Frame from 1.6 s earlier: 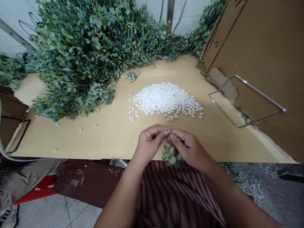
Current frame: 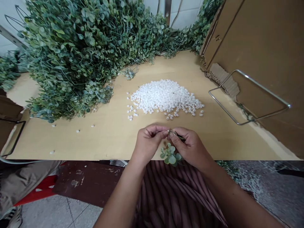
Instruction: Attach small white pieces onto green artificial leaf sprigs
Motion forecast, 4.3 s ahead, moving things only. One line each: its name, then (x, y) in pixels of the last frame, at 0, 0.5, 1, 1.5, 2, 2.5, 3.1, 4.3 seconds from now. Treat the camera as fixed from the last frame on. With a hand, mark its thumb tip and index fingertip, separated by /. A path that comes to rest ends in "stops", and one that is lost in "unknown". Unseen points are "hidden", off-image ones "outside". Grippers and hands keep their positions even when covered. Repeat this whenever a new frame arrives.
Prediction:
green artificial leaf sprig: (171, 154) (172, 152) (171, 148) (168, 150) stops
left hand: (170, 133)/(169, 131) (169, 129)/(165, 122) (172, 132)/(169, 128) (172, 130)/(169, 128) (172, 127)/(165, 128) (172, 128)/(167, 121) (174, 131)/(169, 127) (172, 129)/(171, 128)
right hand: (169, 134)/(172, 145) (167, 131)/(168, 140) (172, 133)/(176, 143) (170, 133)/(169, 141) (169, 132)/(175, 144) (170, 132)/(179, 145) (171, 133)/(180, 144) (171, 131)/(173, 142)

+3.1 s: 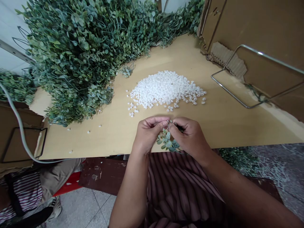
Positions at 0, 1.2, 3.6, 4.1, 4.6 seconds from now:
green artificial leaf sprig: (168, 141) (170, 141) (183, 132) stops
small white plastic piece: (169, 121) (169, 120) (161, 118) stops
right hand: (171, 124)/(181, 135) (171, 123)/(175, 133) (192, 116)/(196, 117) (189, 117)/(193, 118) (190, 117)/(189, 119)

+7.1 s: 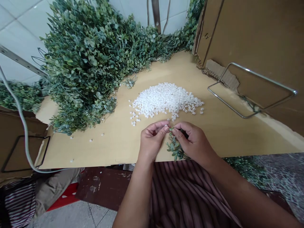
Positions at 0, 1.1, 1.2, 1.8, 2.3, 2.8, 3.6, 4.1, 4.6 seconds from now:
small white plastic piece: (167, 126) (168, 125) (169, 125) (168, 126) (169, 126) (171, 128) (171, 127) (174, 123) (193, 114)
left hand: (172, 127)/(168, 122) (169, 124)/(171, 122) (169, 125)/(171, 122) (172, 127)/(171, 125) (173, 127)/(170, 124) (175, 129)/(172, 128) (177, 129)/(172, 126) (173, 126)/(169, 120) (172, 132)/(171, 129)
right hand: (173, 129)/(172, 134) (172, 127)/(171, 132) (172, 127)/(170, 131) (171, 128)/(169, 132) (171, 128)/(171, 134) (175, 130)/(176, 135) (173, 128)/(171, 134) (174, 124)/(172, 128) (191, 117)/(187, 119)

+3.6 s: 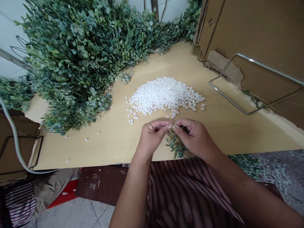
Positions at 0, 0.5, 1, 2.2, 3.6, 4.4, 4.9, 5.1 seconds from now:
green artificial leaf sprig: (176, 144) (176, 142) (181, 143) (180, 150) (184, 142) (175, 144) (176, 146) (176, 147)
small white plastic piece: (171, 125) (174, 121) (195, 111) (175, 162) (169, 139) hidden hidden hidden
small white plastic piece: hidden hidden hidden hidden (167, 118) (171, 126) stops
left hand: (177, 127)/(172, 124) (173, 125)/(168, 118) (172, 131)/(170, 127) (173, 128)/(177, 127) (164, 119)/(169, 116) (176, 128)/(173, 122) (176, 129)/(173, 124) (177, 129)/(173, 126)
right hand: (173, 126)/(170, 132) (174, 122)/(172, 126) (193, 115)/(187, 116) (172, 135)/(171, 142) (185, 131)/(184, 137) (176, 132)/(178, 141) stops

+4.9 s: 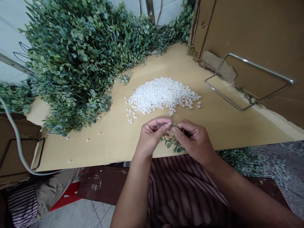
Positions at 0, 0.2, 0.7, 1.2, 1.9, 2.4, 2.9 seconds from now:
green artificial leaf sprig: (174, 142) (174, 142) (175, 142) (175, 142) (175, 142) (174, 142) (187, 132)
small white plastic piece: (170, 124) (171, 123) (171, 124) (172, 124) (173, 128) (174, 129) (190, 115)
left hand: (173, 126)/(170, 121) (174, 126)/(171, 123) (174, 126)/(170, 124) (175, 126)/(171, 124) (177, 130)/(172, 126) (179, 129)/(174, 126) (176, 130)/(174, 123)
right hand: (173, 129)/(177, 138) (173, 129)/(177, 138) (175, 129)/(178, 138) (175, 128)/(179, 138) (176, 132)/(178, 140) (176, 131)/(181, 139) (190, 122)/(181, 125)

